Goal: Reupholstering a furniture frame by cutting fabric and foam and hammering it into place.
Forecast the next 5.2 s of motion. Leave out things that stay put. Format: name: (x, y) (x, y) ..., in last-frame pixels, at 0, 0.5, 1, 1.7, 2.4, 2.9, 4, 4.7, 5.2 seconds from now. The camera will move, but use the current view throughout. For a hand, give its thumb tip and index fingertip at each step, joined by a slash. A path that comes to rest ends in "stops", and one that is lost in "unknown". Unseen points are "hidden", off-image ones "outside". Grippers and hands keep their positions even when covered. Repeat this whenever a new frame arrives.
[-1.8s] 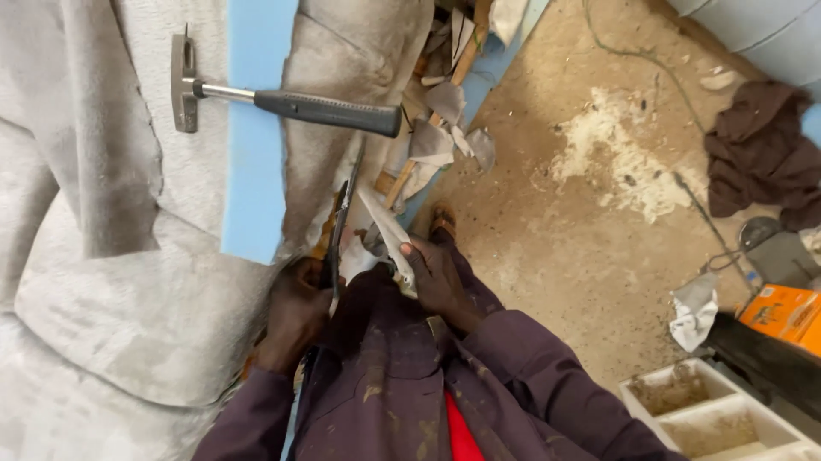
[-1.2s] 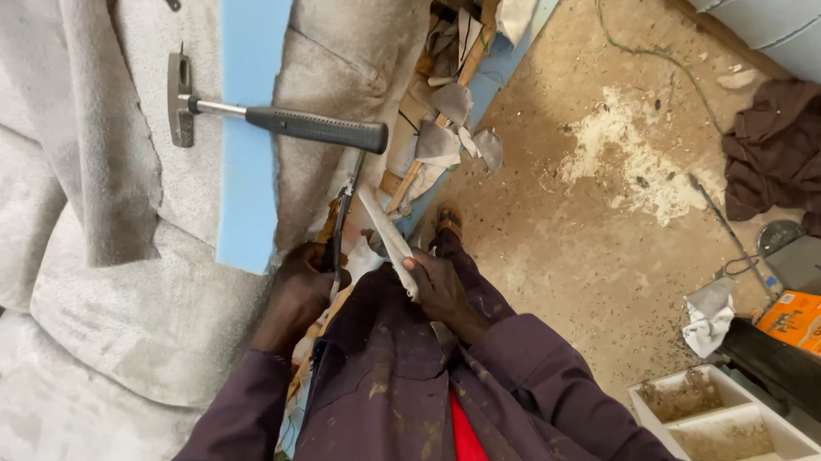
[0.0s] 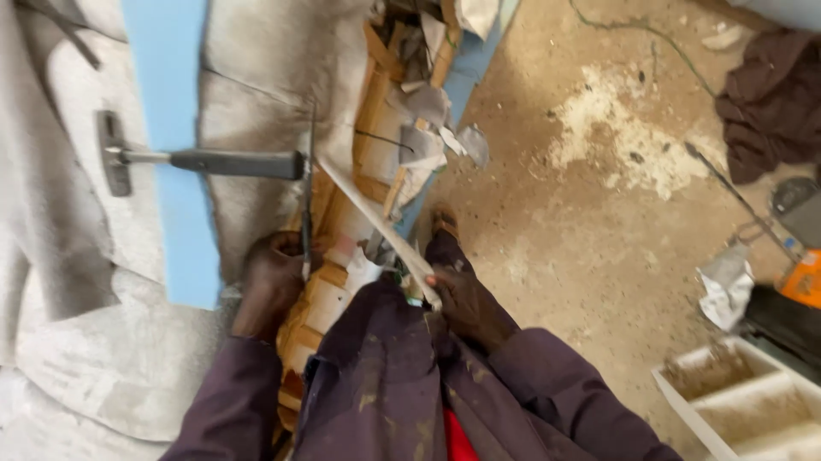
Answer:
large black-handled scissors: (308, 195) (315, 168) (350, 260) (338, 261) (316, 160) (322, 166) (332, 132) (334, 128) (343, 114)
hammer with black grip: (195, 160) (195, 160) (202, 150) (96, 235) stops
long grey fabric strip: (381, 228) (400, 214) hidden hidden (364, 114) (358, 90) (363, 106) (369, 114) (376, 116)
left hand: (325, 255)/(315, 248) (314, 222)/(308, 236) (347, 303)/(340, 304) (320, 321)/(315, 309) (331, 223)/(325, 234) (324, 234)/(318, 241) (344, 207)/(339, 207) (354, 187)/(340, 202) (356, 181)/(343, 195)
right hand: (428, 278)/(428, 292) (454, 282)/(457, 304) (238, 176)/(270, 91) (352, 129)/(371, 108) (366, 142)/(359, 149) (352, 129)/(362, 165) (366, 126)/(373, 163) (383, 128)/(393, 165) (395, 136)/(409, 171)

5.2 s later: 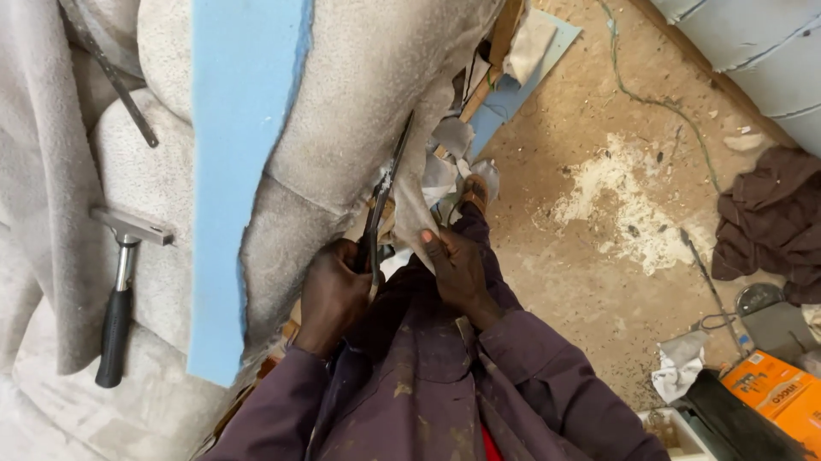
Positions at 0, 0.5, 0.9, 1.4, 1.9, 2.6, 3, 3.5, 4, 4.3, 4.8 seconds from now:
large black-handled scissors: (381, 199) (380, 194) (390, 182) (388, 186) (400, 175) (407, 144) (416, 140) (449, 108) (383, 278) (384, 271) (397, 253)
long grey fabric strip: (412, 205) (411, 207) (427, 209) (428, 218) (439, 221) (452, 209) (465, 206) (493, 201) (456, 115) (419, 153) hidden
left hand: (380, 270)/(364, 275) (371, 272)/(360, 282) (379, 264)/(352, 275) (370, 265)/(356, 275) (401, 256)/(378, 255) (409, 221)/(392, 211) (412, 224)/(392, 221) (429, 184)/(420, 187) (365, 332)/(363, 292) (360, 339)/(358, 301) (351, 320)/(363, 296)
right hand: (426, 230)/(431, 263) (429, 236)/(435, 267) (446, 237)/(443, 267) (452, 254)/(455, 286) (464, 264)/(457, 288) (479, 265)/(490, 295) (493, 274)/(499, 301) (511, 272)/(507, 292) (417, 138)/(412, 131) (421, 143)/(425, 154) outside/(491, 7)

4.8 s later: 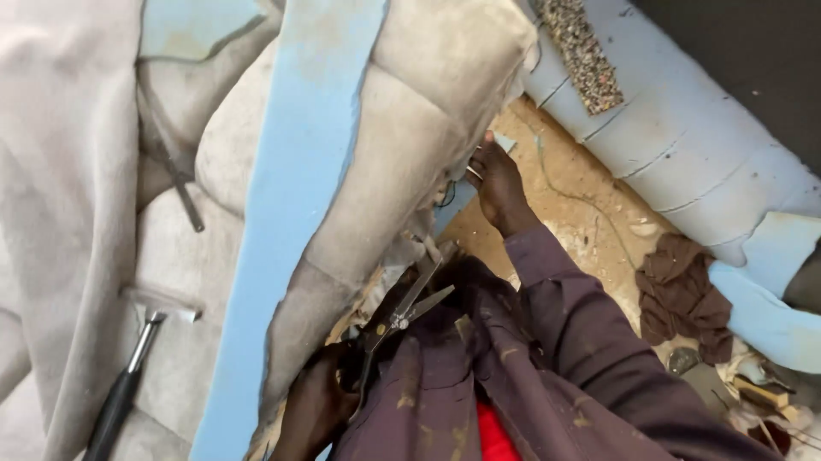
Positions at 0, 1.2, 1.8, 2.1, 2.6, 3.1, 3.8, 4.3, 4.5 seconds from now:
large black-handled scissors: (395, 323) (419, 253) (443, 205) (439, 206) (451, 189) (450, 183) (472, 158) stops
long grey fabric strip: hidden (468, 148) (471, 148) (477, 154) (479, 154) (481, 161) (496, 173) (493, 178) (501, 185)
left hand: (353, 391)/(364, 365) (425, 318)/(417, 323) (458, 258)/(443, 255) (447, 267)/(435, 251) (465, 248)/(448, 238) (464, 236)/(449, 234) (471, 226)/(456, 228) (473, 209)/(462, 213) (472, 224)/(458, 223)
right hand: (488, 132)/(467, 133) (464, 156)/(472, 180) (475, 168)/(465, 193) (476, 169)/(470, 194) (480, 172)/(471, 196) (487, 174)/(483, 198) (509, 189)/(505, 212) (503, 195)/(504, 218) (509, 199)/(512, 224)

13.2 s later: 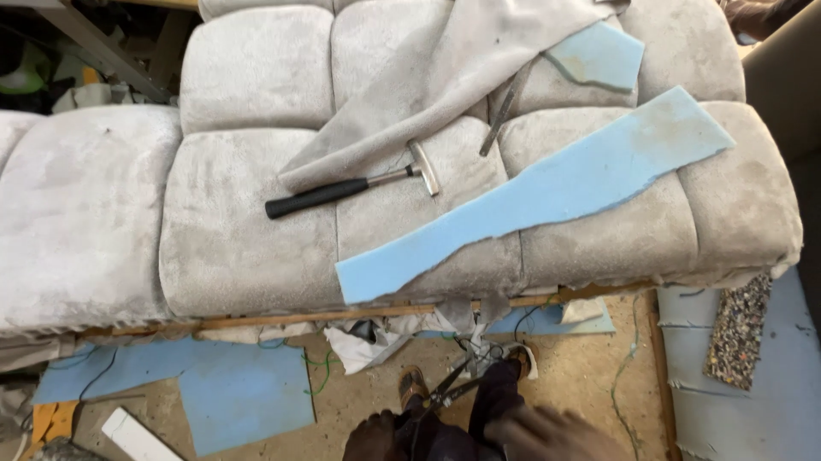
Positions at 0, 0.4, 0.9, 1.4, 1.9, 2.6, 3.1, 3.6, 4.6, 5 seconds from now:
large black-handled scissors: (440, 394) (414, 393) (344, 420) (343, 450) outside outside outside outside outside outside
left hand: (404, 429)/(389, 428) (389, 441)/(373, 425) outside/(318, 455) outside outside outside outside outside outside outside
right hand: outside/(488, 419) (445, 368)/(444, 367) (422, 277)/(405, 221) (359, 316)/(338, 232) outside/(254, 437) outside outside/(21, 400) outside outside outside

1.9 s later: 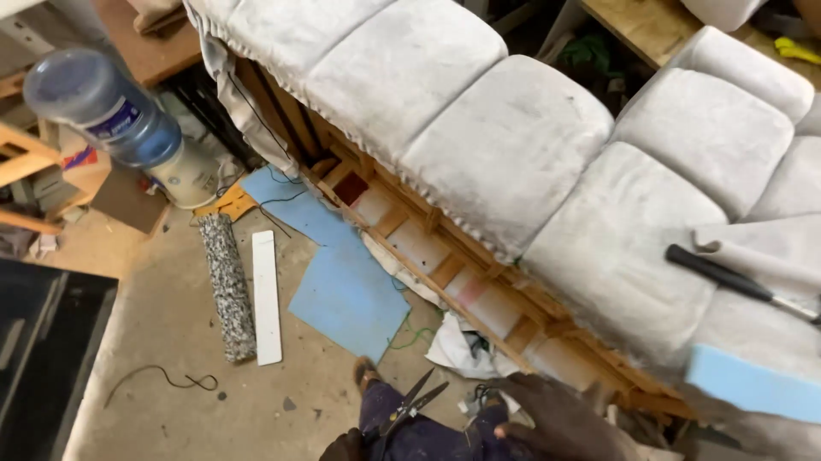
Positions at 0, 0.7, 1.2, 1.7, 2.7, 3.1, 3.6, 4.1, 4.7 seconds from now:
large black-handled scissors: (404, 410) (274, 359) (249, 266) (211, 179) (103, 75) (130, 49) (166, 39) (173, 38) (211, 50)
left hand: (372, 435)/(370, 429) (262, 403)/(244, 383) (242, 300)/(230, 301) (198, 209)/(193, 213) (80, 104)/(80, 102) (97, 76)/(121, 89) (158, 51)/(177, 70) (169, 45)/(191, 64) (230, 51)/(230, 58)
right hand: (490, 422)/(486, 379) (326, 316)/(342, 286) (325, 217)/(333, 204) (173, 66)/(194, 74) (206, 49)/(217, 61) (212, 43)/(214, 69) (191, 77)/(213, 61) (214, 65)/(203, 78) (204, 61)/(191, 72)

